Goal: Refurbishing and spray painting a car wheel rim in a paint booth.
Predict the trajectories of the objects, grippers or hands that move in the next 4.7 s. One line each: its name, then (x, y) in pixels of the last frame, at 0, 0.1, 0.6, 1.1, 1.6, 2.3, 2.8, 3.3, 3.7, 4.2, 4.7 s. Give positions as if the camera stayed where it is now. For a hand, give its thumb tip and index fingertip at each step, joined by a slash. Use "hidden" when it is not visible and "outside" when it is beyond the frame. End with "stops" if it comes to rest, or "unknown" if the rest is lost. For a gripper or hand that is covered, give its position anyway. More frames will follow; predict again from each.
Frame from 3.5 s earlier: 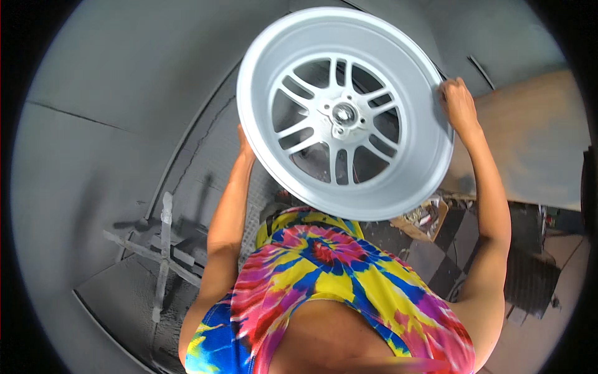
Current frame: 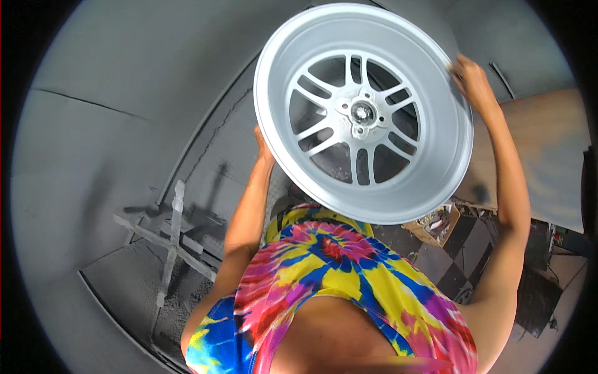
silver alloy wheel rim: (363, 113) (362, 113) (362, 112) (364, 111) (366, 109) (367, 110) (373, 114) stops
folded tan sandpaper piece: (450, 68) (447, 82) (401, 191) (333, 156) (330, 144) (319, 144) (313, 130) (313, 41) (328, 153) (327, 147) (326, 142)
left hand: (277, 119)/(282, 119) (275, 119)/(281, 119) (279, 120)/(283, 119) (322, 195)/(328, 199) (280, 90)/(286, 95) (280, 121)/(288, 127) (318, 180)/(323, 185) (303, 166)/(306, 170) (279, 133)/(284, 142) (276, 91)/(283, 100) (304, 163)/(310, 167)
right hand: (454, 74)/(456, 71) (474, 130)/(472, 124) (404, 194)/(399, 189) (339, 166)/(337, 166) (333, 154)/(329, 152) (324, 148)/(319, 145) (315, 134)/(313, 132) (322, 49)/(318, 47) (338, 149)/(330, 146) (381, 180)/(381, 179) (328, 154)/(328, 157)

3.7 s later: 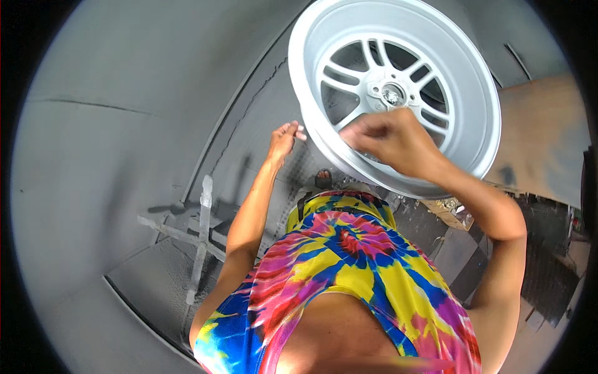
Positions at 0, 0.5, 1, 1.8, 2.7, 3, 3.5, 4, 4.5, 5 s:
folded tan sandpaper piece: (346, 138) (345, 132) (345, 127) (328, 87) (343, 139) (308, 45) (305, 62) (302, 84) (298, 109) (307, 125)
left hand: (298, 121)/(304, 130) (291, 79)/(299, 88) (325, 150)/(332, 154) (299, 101)/(309, 115) (305, 99)/(311, 103) (306, 108)/(309, 105) (304, 108)/(308, 106) (301, 105)/(303, 102) (306, 102)/(309, 99) (305, 103)/(307, 99)
right hand: (355, 133)/(347, 130) (404, 164)/(405, 163) (349, 139)/(348, 142) (331, 97)/(326, 99) (346, 140)/(348, 141) (315, 40)/(312, 39) (404, 193)/(400, 194) (480, 63)/(480, 57) (318, 111)/(304, 106) (475, 55)/(476, 56)

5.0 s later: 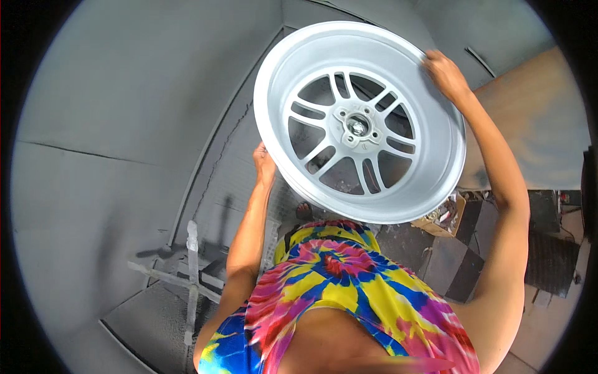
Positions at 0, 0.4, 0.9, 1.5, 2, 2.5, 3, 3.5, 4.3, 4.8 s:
silver alloy wheel rim: (359, 124) (352, 126) (355, 125) (359, 122) (358, 125) (349, 124) (344, 120) stops
folded tan sandpaper piece: (278, 167) (286, 178) (297, 193) (255, 84) (378, 29) (445, 168) (371, 229) (394, 217) (457, 212) (403, 198)
left hand: (275, 143)/(277, 139) (273, 142)/(275, 137) (275, 135)/(284, 140) (277, 138)/(286, 143) (272, 148)/(279, 146) (267, 150)/(266, 145) (258, 168)/(265, 168) (390, 217)/(392, 212) (462, 224)/(454, 211) (396, 209)/(391, 211)
right hand: (428, 68)/(428, 68) (429, 235)/(419, 223) (327, 197)/(305, 193) (271, 100)/(258, 93) (379, 34)/(375, 29) (448, 181)/(446, 168) (375, 229)/(372, 224) (392, 220)/(390, 220) (453, 211)/(452, 208) (414, 184)/(407, 180)

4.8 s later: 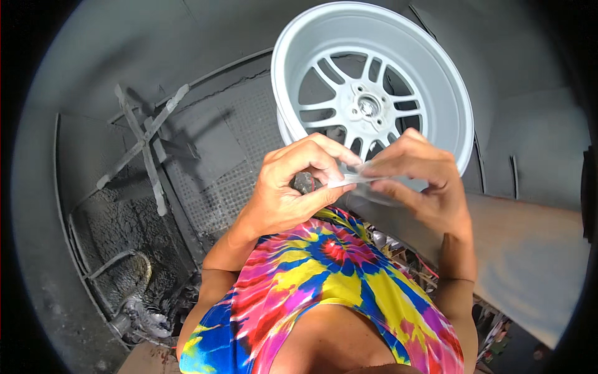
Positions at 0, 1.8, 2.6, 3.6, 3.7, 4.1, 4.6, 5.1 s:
folded tan sandpaper piece: (360, 178) hidden hidden (346, 103) (344, 108) (378, 114) (384, 121) (378, 141)
tan sandpaper scrap: hidden (255, 96) (281, 155) (246, 99) (243, 94) hidden hidden hidden
left hand: (345, 183)/(338, 176) (277, 78)/(269, 77) (298, 129)/(293, 130) (262, 65)/(259, 70) (264, 66)/(262, 72) (218, 146)/(226, 133) outside outside
right hand: (381, 178)/(378, 165) (346, 92)/(347, 92) (355, 91)/(350, 91) (350, 100)/(349, 98) (348, 105)/(345, 102) (394, 113)/(386, 111) (398, 122)/(392, 119) (390, 137)/(387, 134)

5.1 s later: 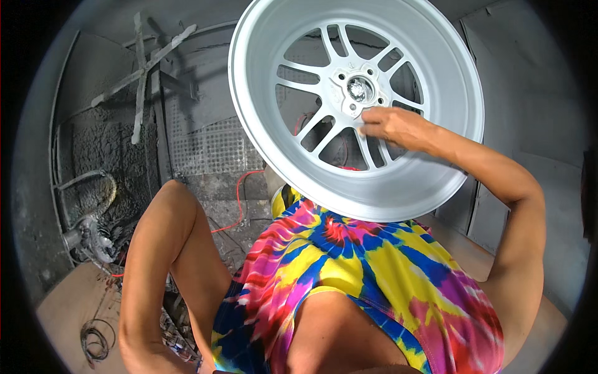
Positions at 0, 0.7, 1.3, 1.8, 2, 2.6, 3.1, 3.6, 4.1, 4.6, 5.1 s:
folded tan sandpaper piece: (362, 130) (388, 98) (393, 46) (346, 43) (346, 34) (319, 46) (353, 57) (345, 56) (326, 43) (313, 34) (293, 60)
tan sandpaper scrap: hidden hidden hidden hidden hidden (262, 124) (278, 155) hidden hidden hidden hidden
left hand: outside outside (247, 334)/(267, 339) (271, 148)/(279, 150) (285, 152)/(293, 157) (255, 106)/(266, 112) (260, 139)/(284, 148) (278, 148)/(294, 152) (253, 105)/(273, 112) (258, 125)/(280, 138) (260, 124)/(283, 136)
right hand: (376, 131)/(374, 127) (399, 95)/(395, 93) (395, 54)/(392, 52) (350, 44)/(350, 40) (351, 39)/(350, 37) (333, 53)/(329, 47) (357, 57)/(356, 54) (352, 57)/(353, 56) (336, 49)/(335, 46) (325, 39)/(321, 34) (306, 60)/(302, 58)

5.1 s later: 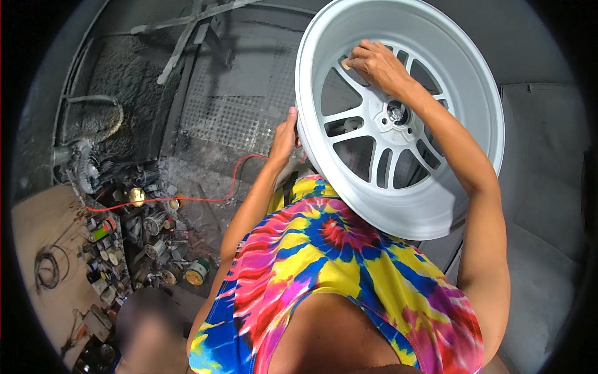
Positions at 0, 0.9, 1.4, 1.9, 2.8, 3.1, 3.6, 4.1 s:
silver alloy wheel rim: (397, 112) (394, 106) (392, 102) (393, 104) (395, 98) (389, 100) (398, 107) (404, 100)
folded tan sandpaper piece: (346, 64) (331, 95) (319, 102) (351, 149) (323, 108) (382, 130) (373, 176) (366, 19)
left hand: (291, 109)/(306, 129) (293, 88)/(309, 94) (290, 85)/(306, 94) (291, 84)/(307, 92) (297, 84)/(308, 89) (300, 93)/(305, 91) (305, 78)/(315, 88) (318, 90)/(326, 99)
right hand: (358, 68)/(354, 65) (339, 97)/(341, 93) (329, 110)/(326, 106) (363, 153)/(357, 147) (342, 111)/(335, 107) (392, 135)/(392, 132) (385, 181)/(379, 182) (363, 22)/(363, 20)

